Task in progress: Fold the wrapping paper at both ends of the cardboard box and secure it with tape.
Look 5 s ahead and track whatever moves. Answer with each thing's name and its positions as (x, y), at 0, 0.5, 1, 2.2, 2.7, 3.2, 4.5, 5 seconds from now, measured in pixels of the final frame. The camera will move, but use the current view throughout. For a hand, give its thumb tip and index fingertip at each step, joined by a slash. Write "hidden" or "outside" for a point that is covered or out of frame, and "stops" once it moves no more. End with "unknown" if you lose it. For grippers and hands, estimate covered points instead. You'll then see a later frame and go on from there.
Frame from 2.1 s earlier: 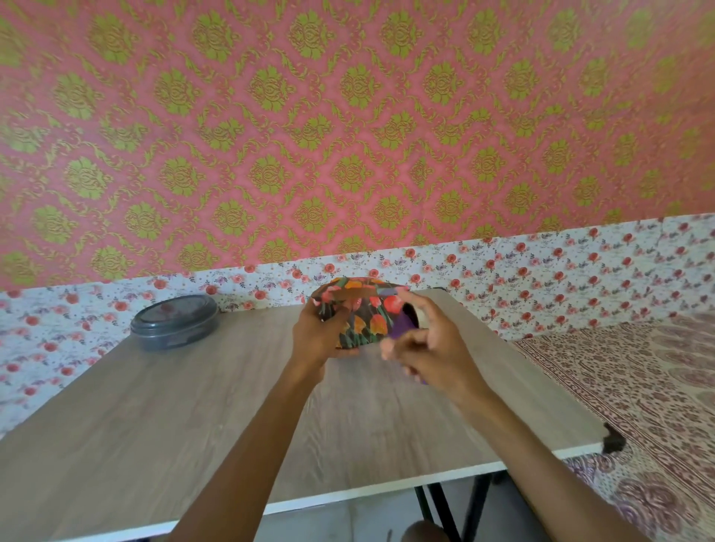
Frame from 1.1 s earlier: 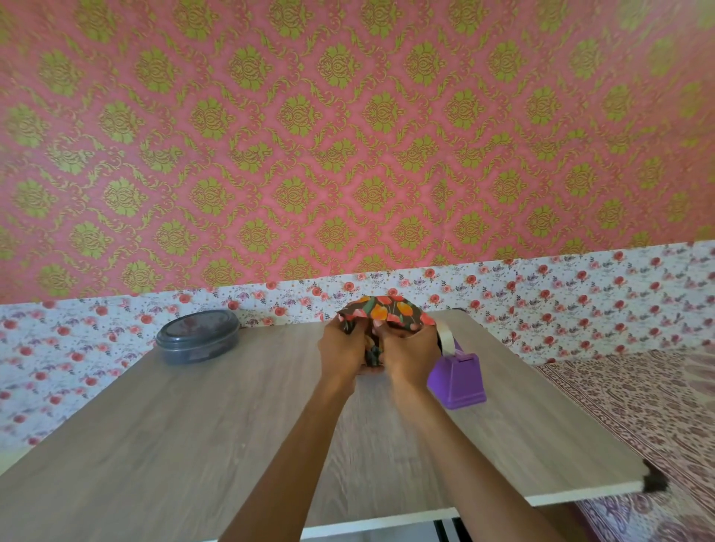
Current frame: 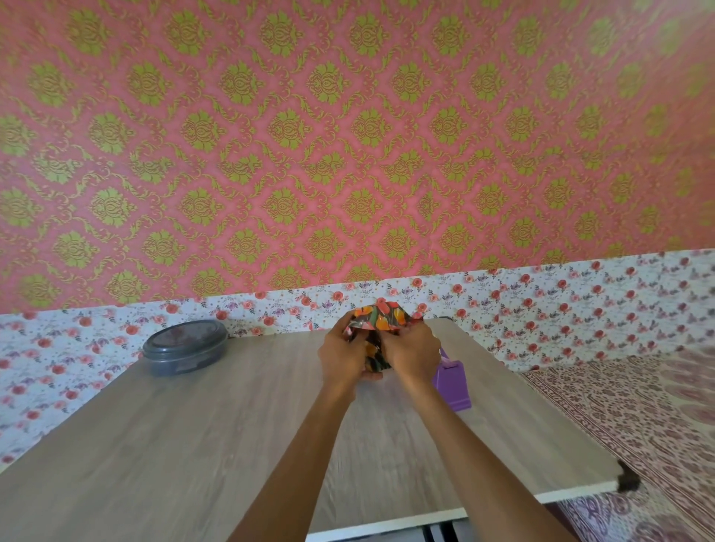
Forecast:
box wrapped in tulip-print paper: (377, 332) (373, 333) (350, 337) (361, 335) (351, 336) (358, 340) (355, 349) (354, 403)
left hand: (362, 328)/(354, 312) (352, 318)/(350, 314) (345, 314)/(324, 327) (315, 319)/(330, 312) (331, 300)/(324, 296) (320, 302)/(332, 293) (334, 324)/(328, 322) (330, 386)/(323, 371)
right hand: (376, 317)/(391, 333) (387, 340)/(426, 340) (368, 321)/(369, 334) (397, 317)/(391, 295) (364, 311)/(373, 298) (384, 307)/(383, 293) (369, 323)/(382, 316) (374, 384)/(380, 364)

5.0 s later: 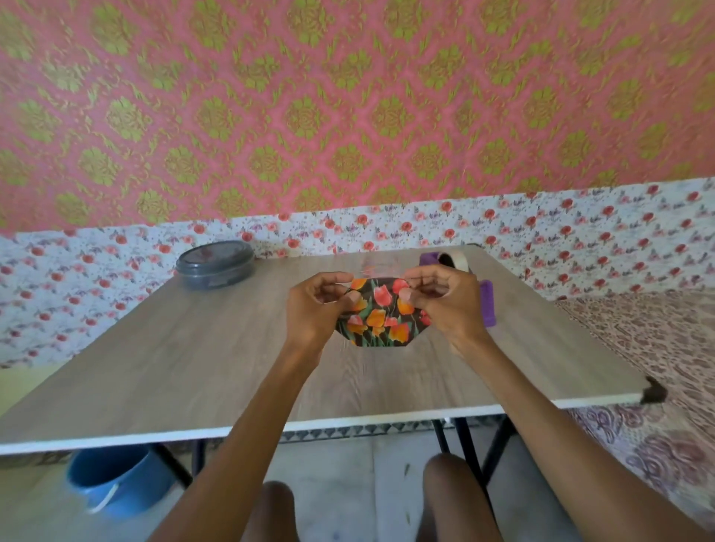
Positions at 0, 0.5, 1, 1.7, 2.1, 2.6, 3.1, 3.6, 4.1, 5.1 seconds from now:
box wrapped in tulip-print paper: (380, 312) (385, 322) (372, 296) stops
left hand: (357, 295)/(350, 281) (362, 328)/(354, 323) (347, 294)/(342, 302) (344, 292)/(343, 305) (344, 305)/(339, 305) (347, 318)/(333, 307) (349, 327)/(341, 325) (348, 333)/(348, 325) (349, 326)/(333, 302) (360, 328)/(341, 330)
right hand: (401, 295)/(408, 276) (404, 327)/(411, 316) (390, 286)/(398, 283) (389, 294)/(399, 308) (390, 303)/(394, 305) (389, 321)/(397, 308) (390, 324)/(394, 317) (394, 329)/(396, 322) (398, 327)/(397, 317) (385, 324)/(407, 324)

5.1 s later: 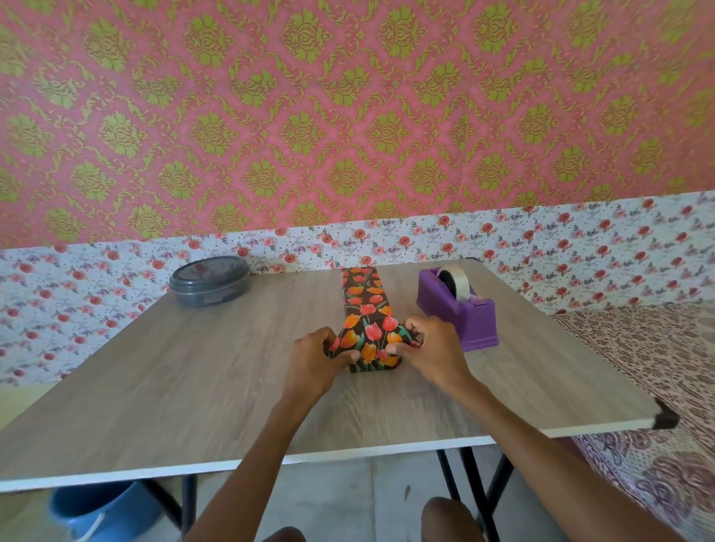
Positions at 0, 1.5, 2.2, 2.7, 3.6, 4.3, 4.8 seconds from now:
box wrapped in tulip-print paper: (369, 320) (367, 315) (366, 317) (367, 321) (387, 319) (394, 317) (400, 314)
left hand: (360, 350)/(340, 353) (356, 358)/(365, 326) (345, 351)/(350, 345) (346, 364)/(346, 350) (388, 353)/(381, 301) (392, 357)/(414, 326) (388, 363)/(425, 332)
right hand: (385, 346)/(409, 345) (388, 357)/(384, 307) (403, 345)/(390, 337) (386, 361)/(393, 347) (417, 343)/(434, 320) (426, 346)/(434, 317) (492, 295)/(487, 294)

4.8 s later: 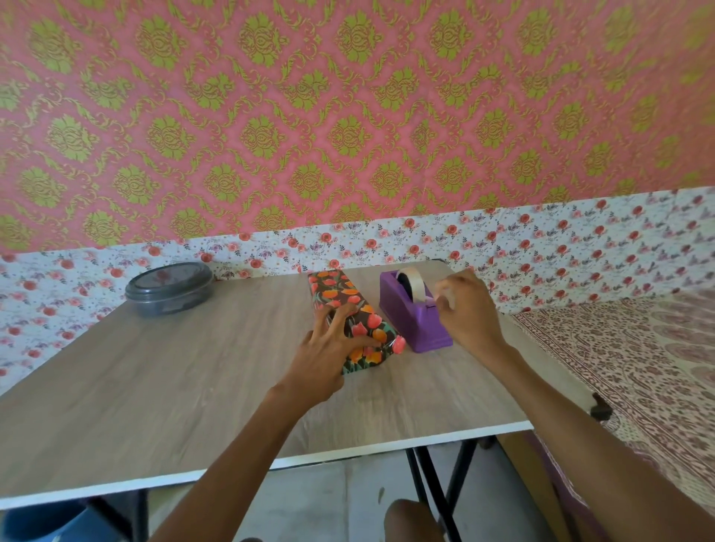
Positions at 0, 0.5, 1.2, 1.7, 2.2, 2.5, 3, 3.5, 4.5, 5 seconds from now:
box wrapped in tulip-print paper: (353, 317) (351, 318) (349, 319) (350, 318) (351, 318) (350, 319) (346, 320) (345, 320) (336, 320) (321, 318)
piece of clear tape: hidden hidden hidden hidden hidden (426, 328) (357, 358) (350, 361) hidden hidden
left hand: (341, 367)/(377, 334) (339, 366)/(373, 330) (337, 365)/(370, 333) (338, 365)/(370, 333) (340, 362)/(371, 332) (341, 362)/(362, 320) (340, 361)/(335, 304) (339, 359)/(334, 306) (328, 356)/(324, 305) (313, 355)/(307, 306)
right hand: (442, 296)/(438, 295) (427, 297)/(428, 308) (433, 310)/(436, 304) (433, 319)/(435, 313) (441, 321)/(445, 317) (425, 331)/(426, 333) (355, 357)/(358, 355) (350, 355)/(360, 356) (337, 351)/(359, 349) (340, 362)/(369, 351)

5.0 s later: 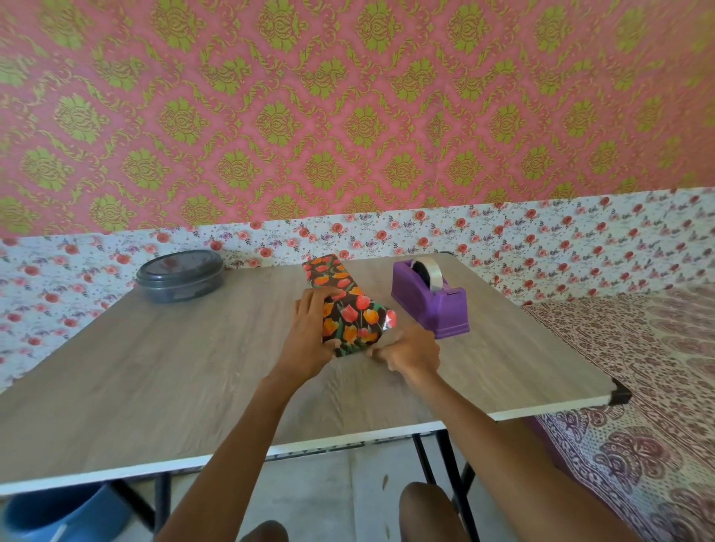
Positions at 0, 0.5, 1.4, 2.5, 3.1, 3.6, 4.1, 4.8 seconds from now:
box wrapped in tulip-print paper: (346, 305) (305, 306) (340, 323) stops
left hand: (339, 341)/(334, 292) (324, 323)/(284, 290) (338, 333)/(326, 307) (337, 351)/(337, 340) (341, 346)/(339, 339) (334, 354)/(338, 341) stops
right hand: (365, 349)/(391, 338) (318, 318)/(339, 294) (350, 329)/(357, 302) (363, 337)/(357, 333) (360, 354)/(363, 349) (350, 352)/(356, 345) (348, 350)/(353, 343) (357, 353)/(357, 353)

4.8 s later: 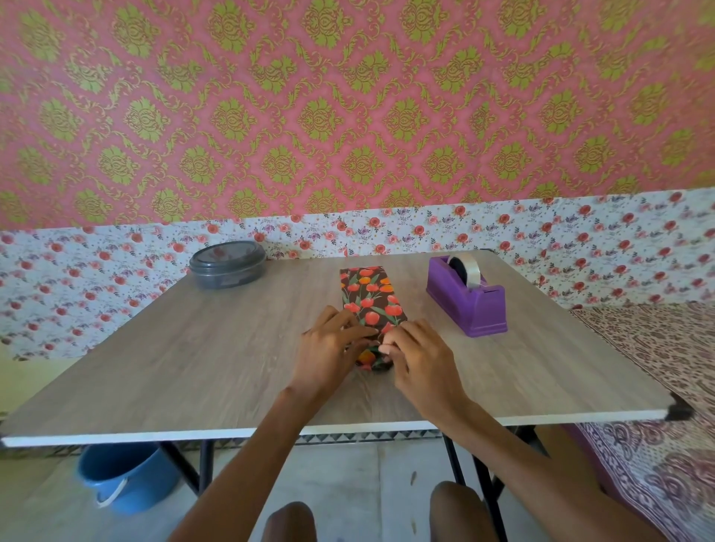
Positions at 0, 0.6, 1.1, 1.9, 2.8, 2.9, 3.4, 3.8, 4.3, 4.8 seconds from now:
box wrapped in tulip-print paper: (371, 312) (371, 312) (371, 315) (389, 313) (419, 305) (419, 304) (418, 304) (417, 305) (419, 305) (413, 306)
piece of clear tape: hidden hidden hidden hidden hidden hidden hidden hidden (513, 297) (435, 339)
left hand: (369, 343)/(373, 331) (370, 339)/(372, 334) (362, 320)/(357, 296) (389, 338)/(377, 304) (420, 331)/(406, 298) stops
right hand: (388, 345)/(388, 345) (387, 345)/(383, 340) (386, 345)/(382, 349) (393, 333)/(413, 300) (493, 274)/(495, 292) (483, 277)/(487, 289) (489, 292)/(491, 286) (491, 299)/(496, 303) (511, 298)/(512, 304) (431, 342)/(423, 280)

